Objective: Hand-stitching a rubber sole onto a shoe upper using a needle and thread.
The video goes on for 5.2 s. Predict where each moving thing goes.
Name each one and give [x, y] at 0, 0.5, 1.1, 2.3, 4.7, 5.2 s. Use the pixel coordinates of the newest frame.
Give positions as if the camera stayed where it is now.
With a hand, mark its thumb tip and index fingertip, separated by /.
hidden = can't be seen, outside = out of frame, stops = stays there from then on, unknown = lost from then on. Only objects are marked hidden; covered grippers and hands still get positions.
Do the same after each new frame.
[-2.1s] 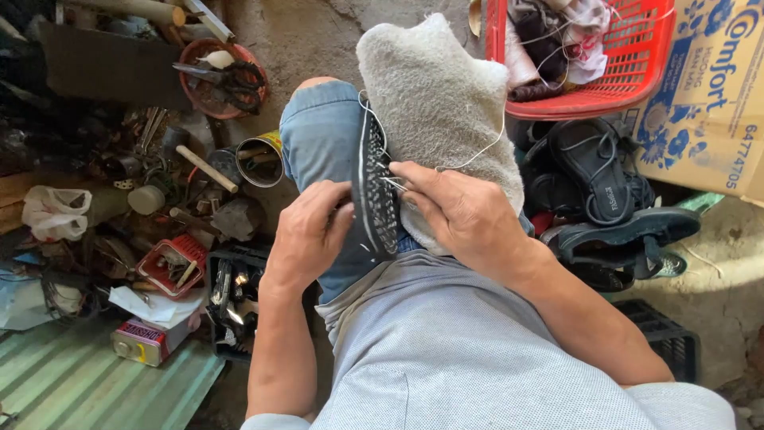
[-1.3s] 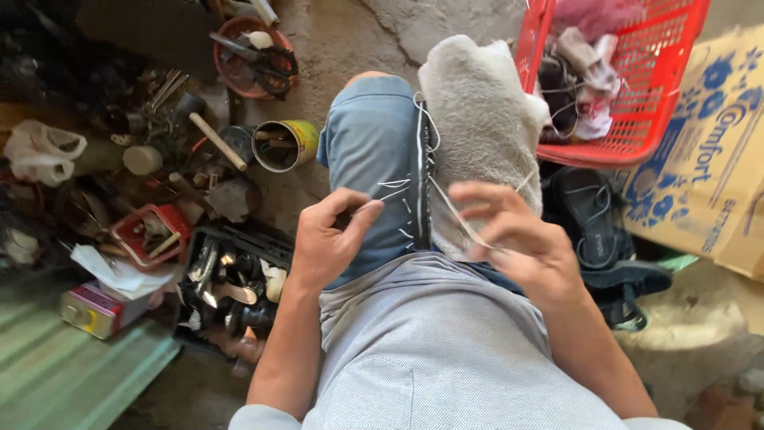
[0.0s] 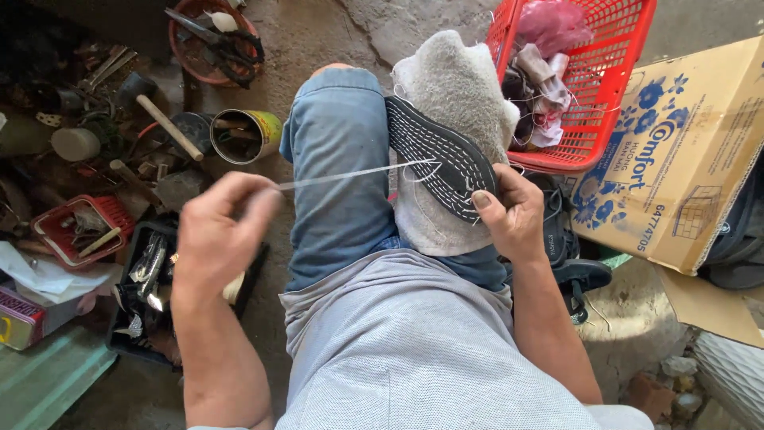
black stitched shoe sole: [439, 158] [440, 156] [439, 159] [444, 152] [418, 157] [419, 146]
stitching awl needle: [257, 195] [416, 187] hidden [442, 173] hidden hidden
white thread: [352, 174] [374, 179] [375, 180] [388, 165] [490, 164] [484, 167]
left hand: [273, 198]/[279, 186] [418, 192]/[427, 177] [418, 201]/[433, 178] [420, 200]/[442, 180] unknown
right hand: [476, 190]/[476, 190] [477, 192]/[476, 186] [602, 162]/[567, 183] [488, 169]/[484, 198] [425, 176]/[416, 159] [420, 185]/[409, 156]

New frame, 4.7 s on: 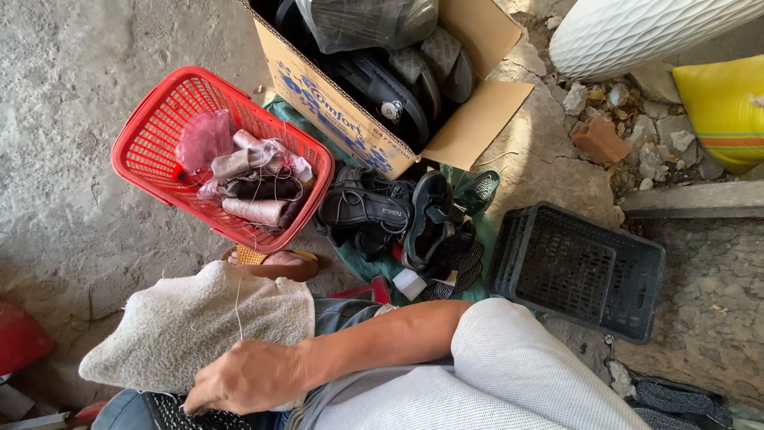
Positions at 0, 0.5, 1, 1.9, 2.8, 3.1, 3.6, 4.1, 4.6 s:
black stitched shoe sole: [179, 413] [169, 410] [176, 420] outside [190, 406] [189, 403] [189, 400] [184, 407] [180, 417]
stitching awl needle: hidden hidden hidden outside [208, 428] [204, 427] outside outside outside
white thread: [238, 317] [238, 323] [239, 318] [201, 400] [197, 421] [194, 417] outside outside [230, 363]
right hand: [201, 410]/[186, 409] [212, 412]/[175, 422] [216, 398]/[184, 413] outside [235, 413]/[220, 385] [235, 410]/[221, 385] [233, 403]/[217, 380] [230, 414]/[217, 387] [233, 332]/[255, 341]

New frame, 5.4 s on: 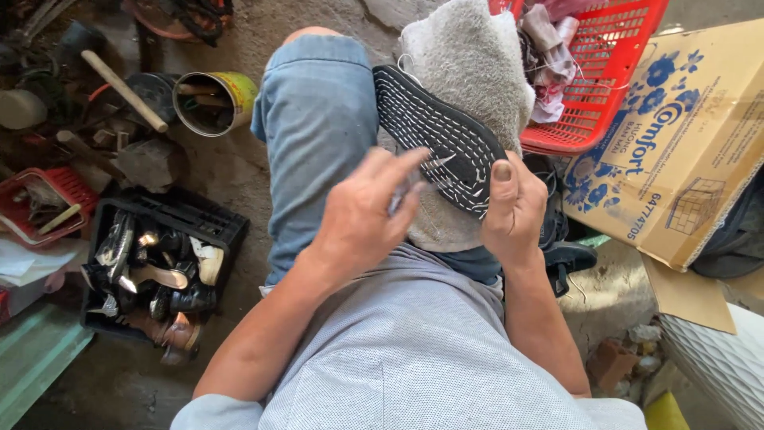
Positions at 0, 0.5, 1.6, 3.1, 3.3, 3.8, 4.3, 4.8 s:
black stitched shoe sole: [439, 137] [437, 135] [426, 153] [419, 171] [421, 171] [409, 172] [402, 167] [422, 159]
stitching awl needle: [432, 166] [446, 175] hidden [381, 181] [355, 188] [298, 202] [378, 204] [399, 201]
white thread: [432, 164] [435, 156] [509, 191] [517, 158] [513, 168] [488, 167] [437, 193] [410, 189]
left hand: [413, 187]/[427, 155] [411, 200]/[442, 171] [391, 199]/[425, 173] [379, 186]/[380, 176] [397, 199]/[390, 172] [338, 209]/[289, 215] [379, 195]/[382, 185] [404, 211]/[384, 229]
right hand: [511, 166]/[485, 188] [515, 161]/[491, 187] [427, 203]/[453, 203] [444, 181]/[429, 166] [446, 190]/[437, 165] [432, 201]/[416, 190] [405, 234]/[443, 163] [439, 213]/[480, 153]

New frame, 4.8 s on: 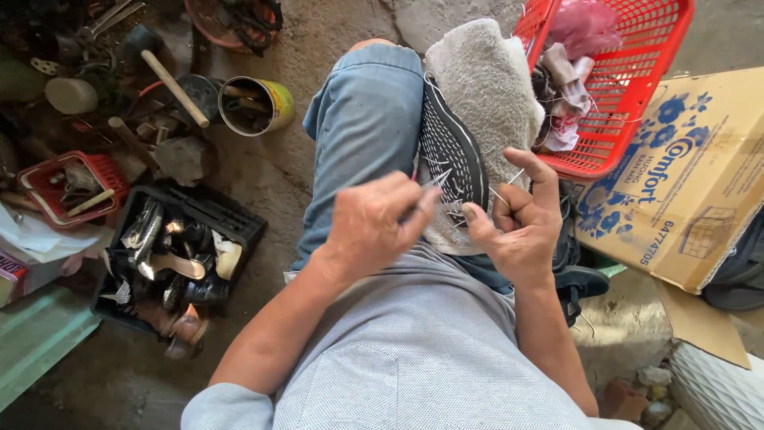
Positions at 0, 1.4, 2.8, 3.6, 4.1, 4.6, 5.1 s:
black stitched shoe sole: [454, 153] [457, 149] [465, 142] [466, 147] [440, 155] [446, 159] [464, 157]
stitching awl needle: [432, 185] [415, 201] [474, 177] hidden hidden [426, 168] hidden
white thread: [442, 177] [443, 187] [474, 162] [537, 195] [499, 169] [552, 155] [502, 202]
left hand: [436, 194]/[415, 211] [434, 209]/[434, 211] [439, 209]/[463, 185] [433, 200]/[458, 177] [390, 180]/[421, 163] [413, 172]/[423, 176] [418, 171]/[428, 174]
right hand: [465, 205]/[509, 149] [468, 218]/[487, 154] [522, 184]/[502, 182] [466, 210]/[490, 217] [565, 161]/[570, 158] [475, 181]/[472, 176] [514, 214]/[501, 214]

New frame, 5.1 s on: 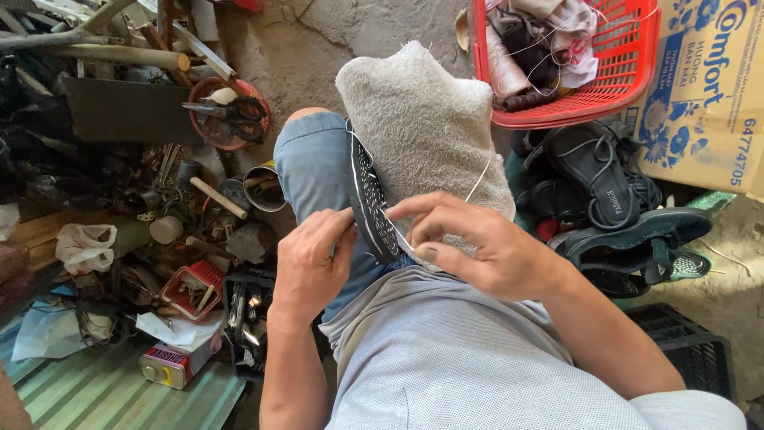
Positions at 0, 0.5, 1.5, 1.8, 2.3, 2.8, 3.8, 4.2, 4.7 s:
black stitched shoe sole: [371, 201] [371, 201] [353, 202] [380, 188] [397, 178] [385, 183] [382, 186] [417, 164] [410, 162]
stitching awl needle: hidden hidden [349, 249] [364, 239] [388, 223] [348, 288] [403, 222] [426, 196] [422, 192]
white thread: [403, 239] [485, 176] [387, 212] [371, 232] [380, 202] [374, 247] [347, 233] [432, 239] [424, 184]
left hand: [351, 222]/[362, 220] [360, 229]/[354, 231] [352, 239]/[350, 225] [379, 256]/[380, 264] [383, 211]/[378, 205] [374, 287]/[373, 288] [386, 235]/[399, 222] [406, 232]/[411, 195] [400, 230]/[414, 204]
right hand: [418, 246]/[409, 250] [396, 216]/[378, 199] [370, 271]/[374, 206] [408, 234]/[412, 201] [437, 214]/[438, 192] [416, 228]/[420, 200] [411, 259]/[418, 214] [477, 197]/[476, 187] [471, 175]/[466, 179]

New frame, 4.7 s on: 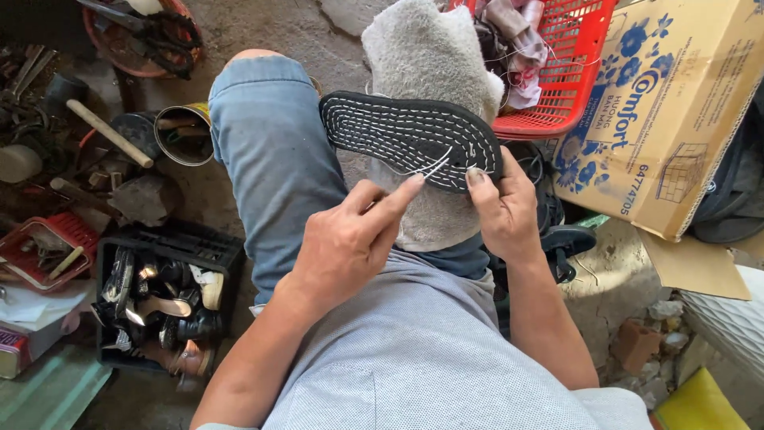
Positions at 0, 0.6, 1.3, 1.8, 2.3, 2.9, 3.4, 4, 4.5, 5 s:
black stitched shoe sole: [411, 139] [416, 139] [364, 164] [366, 166] [367, 167] [349, 172] [356, 174] [379, 158] [376, 159] [355, 172]
stitching awl needle: [430, 172] [442, 167] hidden hidden hidden [245, 225] [294, 233] [358, 197] [272, 236] [336, 227]
white thread: [434, 164] [445, 161] [425, 173] [482, 134] [391, 176] [296, 202] [408, 216] [371, 186] [331, 207] [420, 173]
left hand: [396, 209]/[421, 183] [402, 204]/[439, 175] [323, 201]/[353, 184] [322, 199]/[352, 187] [339, 197]/[356, 191] [288, 226]/[236, 248] [320, 222]/[323, 223] [362, 197]/[350, 205] [302, 228]/[308, 225] [337, 218]/[331, 179]
right hand: [474, 164]/[463, 168] [469, 180]/[471, 185] [481, 158]/[472, 156] [397, 182]/[396, 173] [409, 182]/[393, 174] [395, 188]/[380, 178] [449, 248]/[434, 250] [402, 214]/[412, 177] [398, 219]/[406, 182] [469, 168]/[484, 146]

